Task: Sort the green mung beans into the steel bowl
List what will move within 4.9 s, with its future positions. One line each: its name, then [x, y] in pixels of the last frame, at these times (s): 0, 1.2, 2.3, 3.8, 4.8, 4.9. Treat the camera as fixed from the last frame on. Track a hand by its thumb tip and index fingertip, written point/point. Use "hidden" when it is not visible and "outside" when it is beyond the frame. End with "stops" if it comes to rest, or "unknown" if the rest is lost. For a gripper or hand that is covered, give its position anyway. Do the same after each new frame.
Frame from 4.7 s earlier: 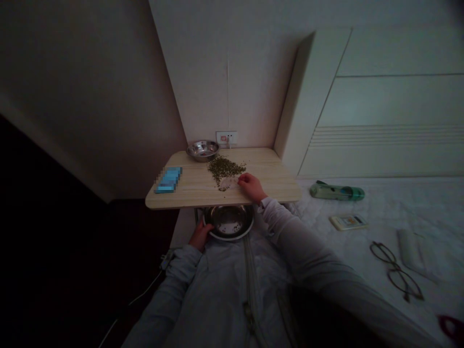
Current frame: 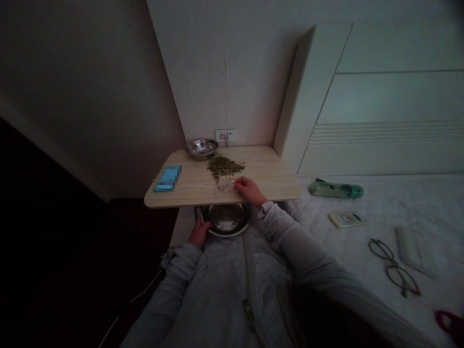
right hand: [235, 185]/[234, 185] [238, 185]/[236, 184] [244, 183]/[243, 186] stops

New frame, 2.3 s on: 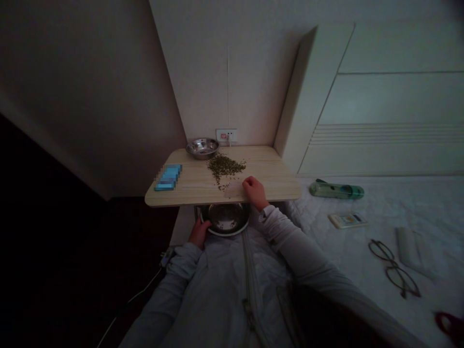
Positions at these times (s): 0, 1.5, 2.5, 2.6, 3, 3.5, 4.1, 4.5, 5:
right hand: [245, 183]/[244, 186] [244, 180]/[243, 183] [243, 182]/[241, 184] [243, 182]/[241, 184] [242, 183]/[241, 185] [240, 186]/[238, 186] [240, 187]/[238, 187] stops

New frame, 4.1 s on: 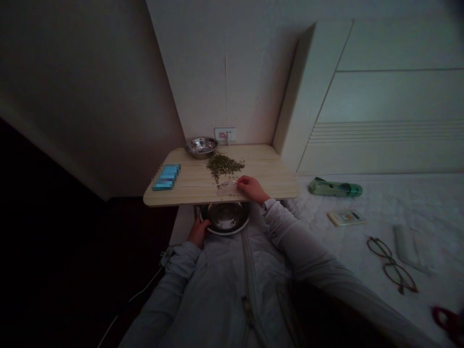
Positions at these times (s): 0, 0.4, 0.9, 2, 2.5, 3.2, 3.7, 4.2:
clear plastic scraper: [228, 188] [227, 188] [227, 190] [234, 176] [233, 179] [231, 181] [230, 183] [228, 188]
right hand: [239, 186]/[237, 186] [238, 187]/[236, 186] [238, 189]/[236, 188] [246, 178]/[244, 177] [245, 180]/[243, 177] [243, 182]/[241, 180] [243, 183]/[240, 181] [240, 187]/[237, 185]

